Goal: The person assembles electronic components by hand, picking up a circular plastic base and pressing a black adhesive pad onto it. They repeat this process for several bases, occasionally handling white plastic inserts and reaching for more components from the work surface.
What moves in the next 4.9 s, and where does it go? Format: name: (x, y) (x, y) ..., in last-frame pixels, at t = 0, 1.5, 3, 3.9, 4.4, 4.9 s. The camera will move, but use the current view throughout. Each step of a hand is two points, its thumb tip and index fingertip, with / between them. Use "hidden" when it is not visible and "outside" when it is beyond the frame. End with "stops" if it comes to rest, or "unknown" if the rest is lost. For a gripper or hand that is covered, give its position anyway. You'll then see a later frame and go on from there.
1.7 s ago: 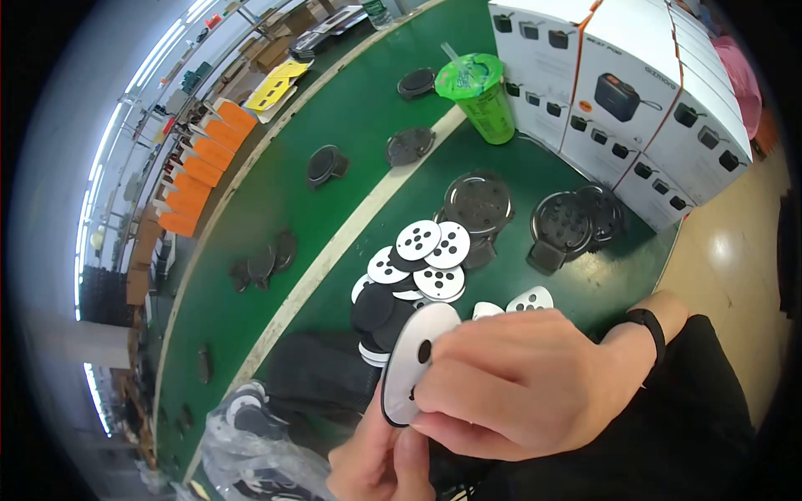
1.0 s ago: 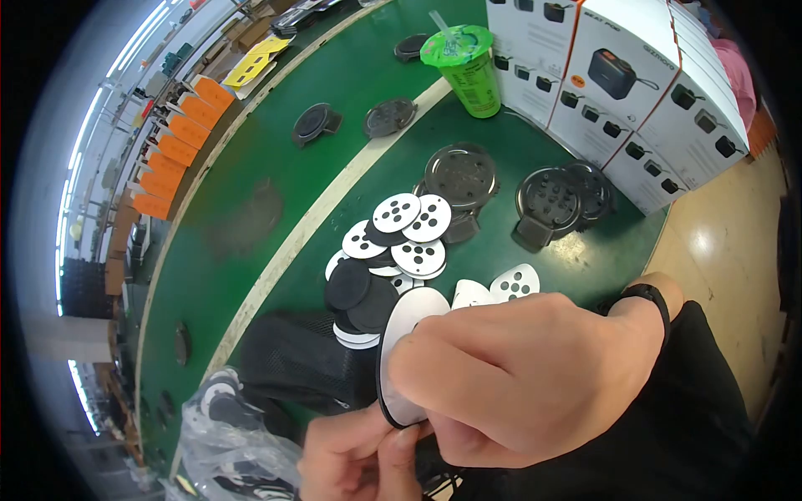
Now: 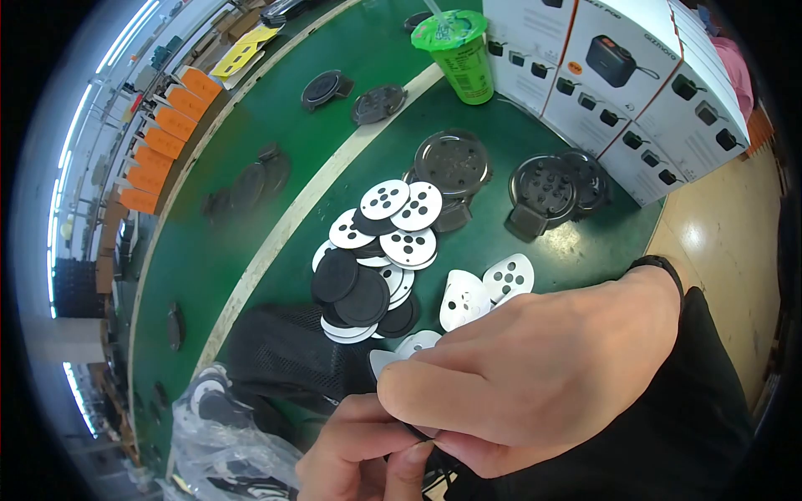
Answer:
black adhesive pad: (407, 401) (433, 368) (637, 254) (606, 368) (480, 475) hidden
white backing paper: (395, 373) (407, 340) hidden hidden hidden hidden
smoky round plastic base: (378, 104) (378, 104) (395, 96) (410, 281) (455, 394) (508, 453)
left hand: (420, 430)/(401, 431) (435, 400)/(421, 354) (392, 130)/(394, 72) (367, 324)/(308, 247) (391, 425)/(352, 370) (394, 471)/(353, 455)
right hand: (460, 435)/(436, 409) (479, 380)/(454, 370) (635, 234)/(651, 207) (606, 325)/(620, 282) (542, 439)/(542, 444) (543, 471)/(586, 491)

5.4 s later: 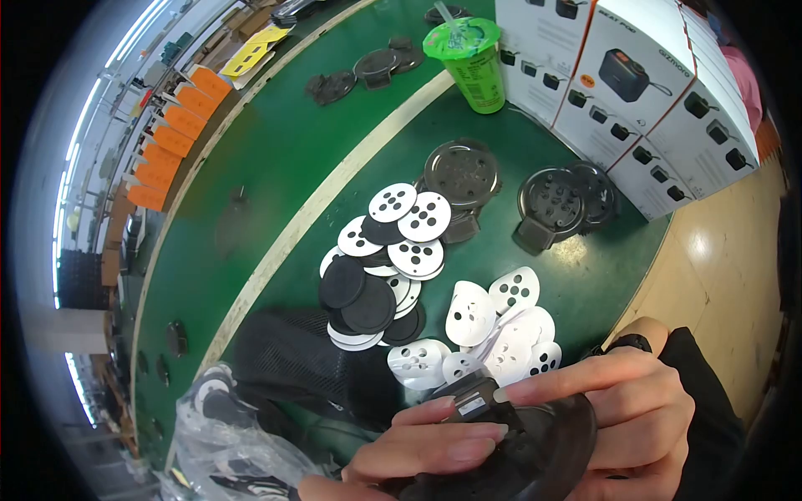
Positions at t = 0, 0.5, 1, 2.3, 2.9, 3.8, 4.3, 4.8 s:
black adhesive pad: hidden hidden (461, 392) (468, 392) (459, 385) (524, 416) (483, 410) (445, 403)
smoky round plastic base: (514, 448) (500, 440) (333, 440) (403, 381) (381, 379) (395, 449) (423, 466) (295, 448)
left hand: (388, 497)/(361, 487) (367, 486)/(346, 451) (383, 433)/(369, 383) (392, 441)/(372, 400) (388, 441)/(362, 397) (458, 472)/(436, 445) (438, 486)/(455, 465) (390, 434)/(378, 393)
right hand: (525, 481)/(583, 497) (525, 461)/(549, 465) (515, 380)/(534, 358) (509, 384)/(540, 370) (500, 373)/(526, 361) (516, 405)/(533, 385) (533, 404)/(549, 405) (483, 397)/(515, 376)

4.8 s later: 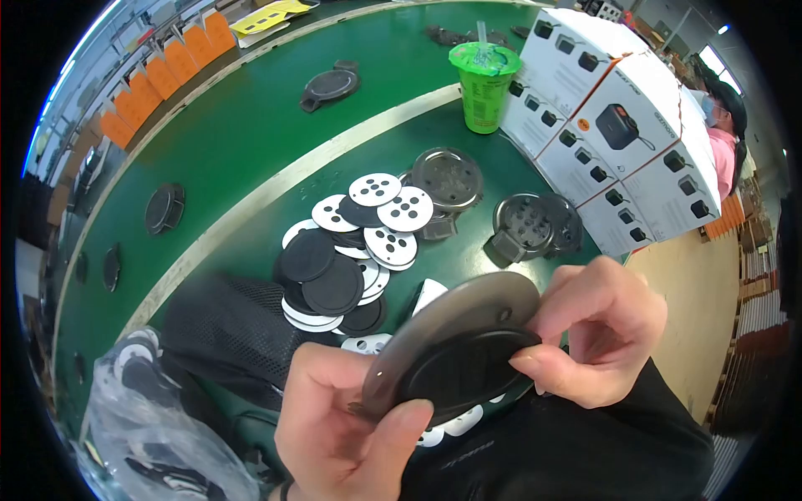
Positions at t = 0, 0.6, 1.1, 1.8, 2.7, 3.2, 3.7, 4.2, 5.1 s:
black adhesive pad: (466, 371) (516, 379) (517, 380) (520, 382) (582, 312) (576, 331) (476, 335) (328, 100) (372, 60)
smoky round plastic base: (451, 348) (498, 376) (547, 424) (495, 364) (575, 310) (567, 323) (474, 330) (332, 104) (373, 62)
black adhesive pad: (375, 189) (375, 189) (375, 189) (375, 189) (375, 189) (375, 189) (375, 189) (375, 189) (339, 161)
white backing paper: (375, 189) (375, 189) (375, 189) (375, 189) (375, 189) (375, 189) (375, 189) (375, 189) (339, 161)
left hand: (397, 412)/(388, 358) (427, 449)/(405, 401) (491, 481)/(475, 494) (423, 427)/(350, 336) (395, 407)/(334, 305) (315, 419)/(306, 302) (395, 377)/(323, 294) (336, 88)/(334, 96) (332, 145)/(323, 151)
right hand: (510, 362)/(546, 334) (517, 353)/(538, 326) (556, 405)/(568, 367) (490, 370)/(515, 323) (470, 321)/(509, 288) (493, 392)/(464, 347) (445, 370)/(422, 304) (538, 275)/(514, 206) (468, 216)/(440, 186)

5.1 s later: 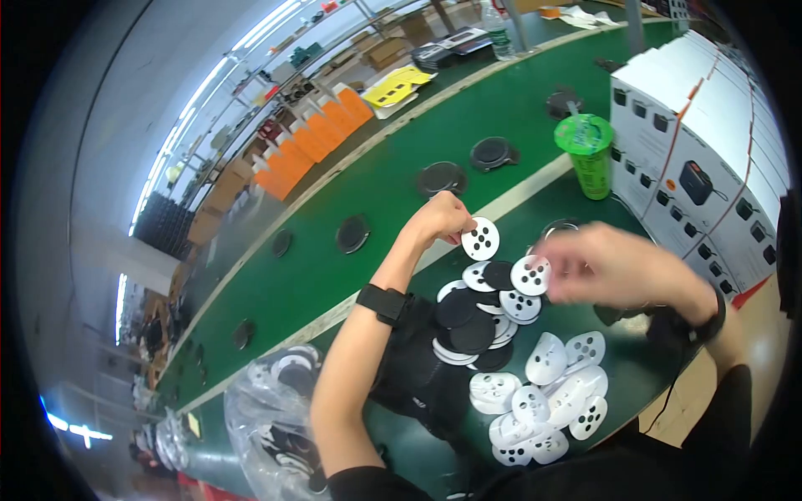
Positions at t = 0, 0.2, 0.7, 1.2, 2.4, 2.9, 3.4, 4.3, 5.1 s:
black adhesive pad: (480, 238) (442, 264) (359, 400) (398, 396) (471, 367) (467, 367) (465, 370) (484, 356) (473, 350)
white backing paper: (480, 238) (442, 263) (368, 398) (401, 394) (471, 360) (468, 357) (465, 358) (482, 349) (522, 399)
smoky round plastic base: (441, 179) (433, 181) (455, 175) (485, 170) (602, 244) stops
left hand: (474, 225)/(467, 229) (435, 249)/(424, 250) (360, 398)/(352, 386) (384, 390)/(382, 387) (453, 410)/(434, 362) (443, 415)/(430, 380) (431, 415)/(431, 378) (471, 404)/(466, 377) (428, 348)/(434, 312)
right hand: (555, 294)/(541, 271) (435, 198)/(428, 163) (448, 197)/(429, 166) (461, 184)/(452, 174) (469, 412)/(480, 405) (465, 410)/(474, 397) (481, 425)/(503, 410) (500, 400)/(496, 396) (571, 395)/(560, 389)

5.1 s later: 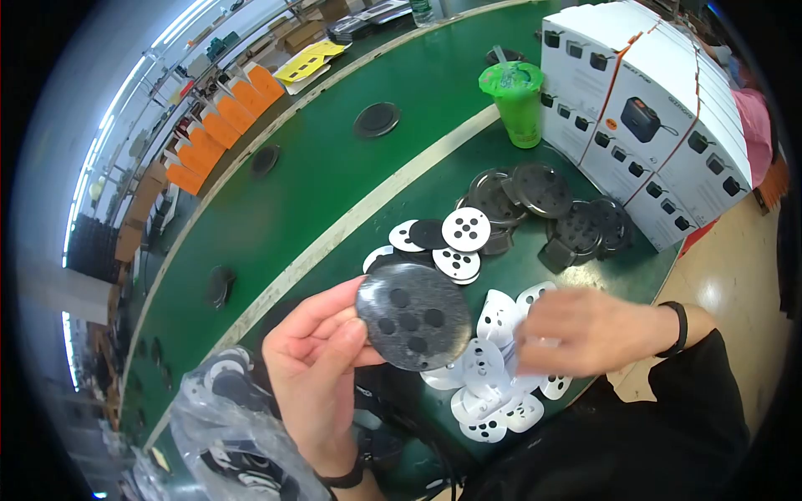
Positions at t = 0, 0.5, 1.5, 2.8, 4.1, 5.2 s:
black adhesive pad: (414, 316) (597, 291) (501, 310) (602, 445) (552, 427) hidden
smoky round plastic base: hidden hidden hidden (519, 346) (501, 339) (557, 383)
left hand: (355, 323)/(356, 276) (416, 330)/(431, 308) (393, 412)/(394, 358) (485, 373)/(545, 280) (464, 374)/(428, 306) (472, 419)/(506, 368)
right hand: (542, 353)/(528, 349) (584, 281)/(603, 238) (517, 317)/(518, 307) (615, 399)/(608, 398) (567, 398)/(564, 384) (579, 373)/(594, 361)

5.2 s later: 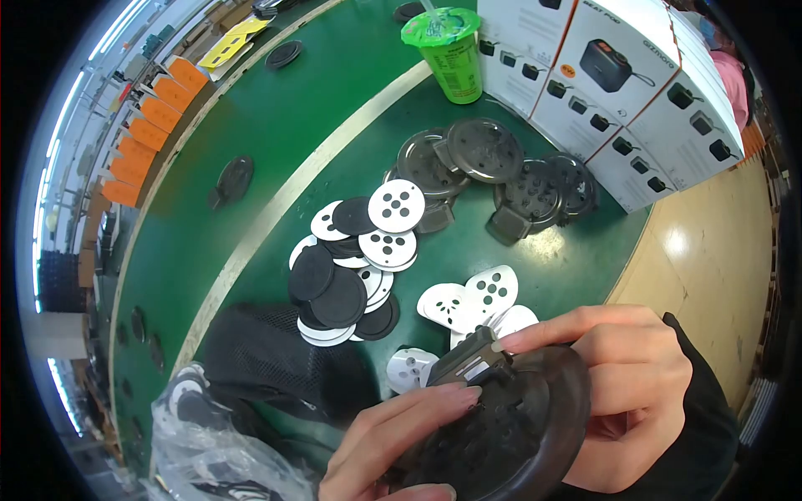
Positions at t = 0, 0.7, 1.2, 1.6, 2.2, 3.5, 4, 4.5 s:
black adhesive pad: hidden (440, 397) (427, 400) (489, 396) hidden (441, 400) (431, 403) (432, 398)
smoky round plastic base: (501, 426) (437, 365) (426, 357) (417, 348) (496, 418) (448, 364) (438, 372) (432, 374)
left hand: (398, 470)/(445, 390) (408, 435)/(369, 373) (404, 420)/(343, 353) (396, 407)/(316, 335) (424, 424)/(397, 390) (426, 416)/(379, 367) (427, 415)/(390, 377) (417, 420)/(374, 386)
right hand: (529, 420)/(547, 416) (475, 383)/(480, 349) (468, 401)/(474, 392) (516, 377)/(508, 385) (525, 426)/(538, 464) (474, 381)/(482, 373) (465, 384)/(465, 378) (465, 405)/(523, 389)

